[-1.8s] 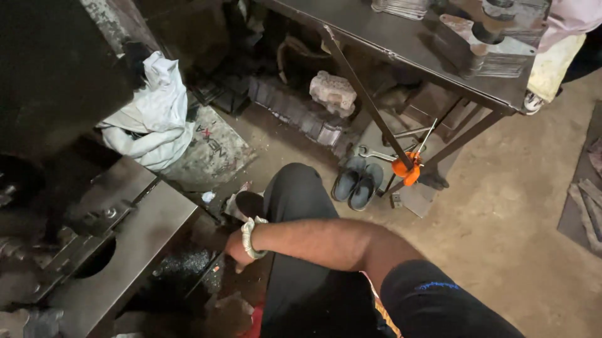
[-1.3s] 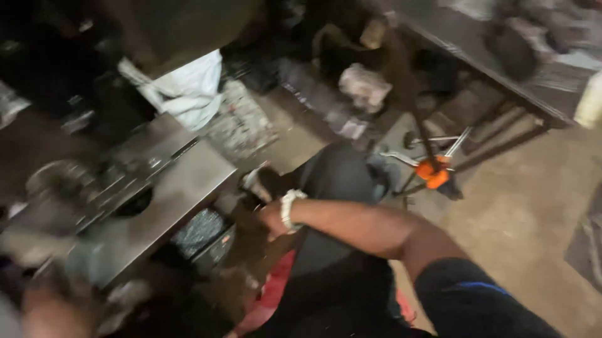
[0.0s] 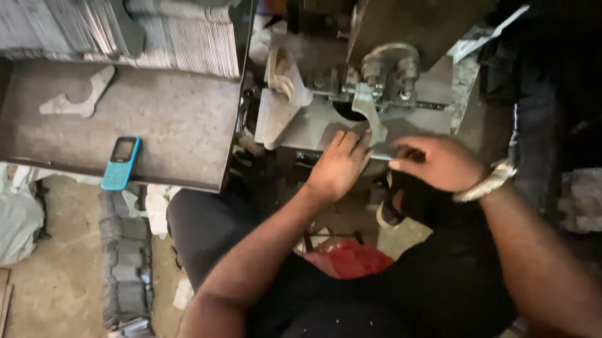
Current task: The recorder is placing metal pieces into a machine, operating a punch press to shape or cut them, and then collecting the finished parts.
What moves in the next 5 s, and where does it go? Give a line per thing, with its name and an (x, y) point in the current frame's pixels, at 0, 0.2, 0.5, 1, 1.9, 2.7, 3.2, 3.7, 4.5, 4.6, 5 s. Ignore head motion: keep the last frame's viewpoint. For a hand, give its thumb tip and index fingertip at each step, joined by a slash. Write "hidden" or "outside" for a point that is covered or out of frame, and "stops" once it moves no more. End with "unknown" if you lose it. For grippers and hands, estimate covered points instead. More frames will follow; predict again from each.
flat notched metal plate: (373, 120) (371, 115) (371, 114) (370, 142) (359, 135) (426, 106) (437, 101) (437, 101) (437, 101) (437, 101) hidden
flat notched metal plate: (297, 97) (297, 97) (297, 97) (297, 97) (329, 117) (372, 117) (369, 113) (367, 139) (360, 129) (369, 133) (438, 108)
flat notched metal plate: hidden hidden hidden hidden (294, 91) (294, 91) (294, 91) (294, 91) (326, 111) (342, 124) (373, 118)
left hand: (369, 157)/(368, 132) (369, 154)/(368, 130) (371, 157)/(371, 132) (306, 117)/(295, 90) (338, 156)/(344, 132) (364, 152)/(366, 129) (364, 156)/(366, 132) (295, 119)/(283, 96) (338, 149)/(344, 125) (350, 157)/(355, 136) (367, 154)/(367, 132)
right hand: (392, 165)/(396, 148) (397, 123)/(400, 111) (385, 143)/(371, 124) (374, 133)/(366, 140) (377, 114)/(368, 120) (433, 86)/(437, 84) (381, 142)/(368, 115) (370, 128)/(362, 136) (372, 113)/(366, 119) (379, 122)/(379, 124) (444, 100)/(443, 99)

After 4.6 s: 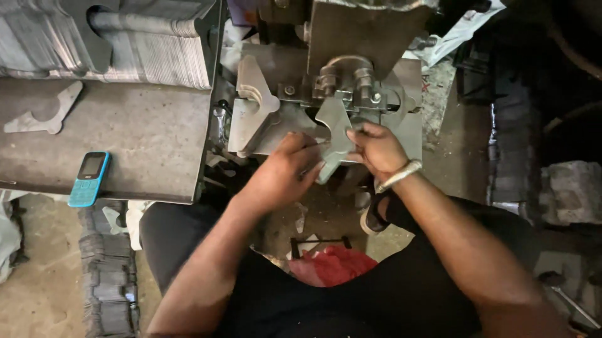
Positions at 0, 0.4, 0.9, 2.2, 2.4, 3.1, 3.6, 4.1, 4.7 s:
flat notched metal plate: (340, 141) (407, 113) (401, 108) (401, 108) (401, 108) hidden hidden hidden hidden
flat notched metal plate: (310, 134) (343, 126) (342, 127) (339, 140) (338, 142) (407, 103) stops
flat notched metal plate: (264, 102) (264, 102) (264, 102) (264, 102) (284, 115) (340, 120) (341, 122) (328, 152) (335, 137)
left hand: (320, 166)/(325, 145) (340, 162)/(339, 140) (339, 163)/(339, 138) (257, 126)/(251, 107) (283, 145)/(281, 123) (338, 159)/(335, 137) (338, 162)/(337, 138) (325, 169)/(318, 150) (253, 128)/(248, 107)
right hand: (353, 129)/(352, 132) (415, 105)/(414, 104) (412, 97)/(414, 89) (340, 118)/(334, 127) (341, 118)/(336, 124) (411, 87)/(414, 86) (393, 103)/(396, 95) (345, 171)/(341, 154) (341, 115)/(335, 126)

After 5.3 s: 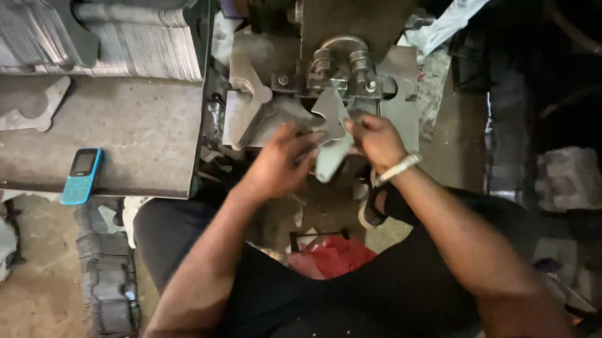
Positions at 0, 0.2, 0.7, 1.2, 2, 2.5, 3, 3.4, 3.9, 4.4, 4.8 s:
flat notched metal plate: (338, 134) (396, 121) (394, 90) (397, 88) (397, 88) (397, 88) hidden hidden hidden hidden hidden
flat notched metal plate: (299, 120) (336, 112) (335, 109) (335, 108) (335, 126) (334, 127) (405, 102) (398, 87) (404, 90) stops
flat notched metal plate: (257, 94) (257, 94) (257, 94) (257, 94) (257, 94) (256, 88) (336, 113) (336, 110) (336, 112) (340, 128) (335, 124)
left hand: (315, 155)/(321, 132) (333, 149)/(336, 128) (333, 151)/(336, 126) (333, 151)/(334, 129) (249, 123)/(238, 99) (258, 116)/(254, 99) (336, 148)/(336, 128) (334, 149)/(334, 125) (335, 157)/(336, 138) (258, 123)/(245, 100) (249, 119)/(245, 99)
right hand: (349, 120)/(346, 127) (405, 115)/(403, 113) (396, 73)/(405, 73) (370, 114)/(392, 85) (340, 112)/(333, 121) (340, 114)/(334, 121) (414, 98)/(411, 104) (402, 82)/(410, 74) (344, 153)/(331, 126) (342, 109)/(337, 120) (338, 104)/(333, 115)

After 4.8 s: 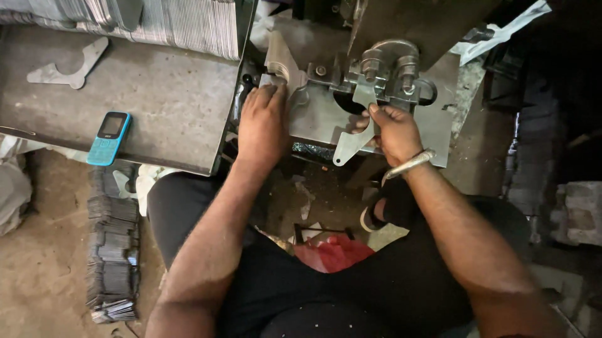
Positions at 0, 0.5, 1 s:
flat notched metal plate: (365, 125) (377, 151) (440, 104)
flat notched metal plate: (293, 77) (371, 121) (377, 115)
left hand: (283, 107)/(283, 86) (353, 157)/(363, 137) (369, 155)/(371, 135)
right hand: (372, 105)/(365, 116) (389, 133)/(385, 136) (450, 86)/(457, 85)

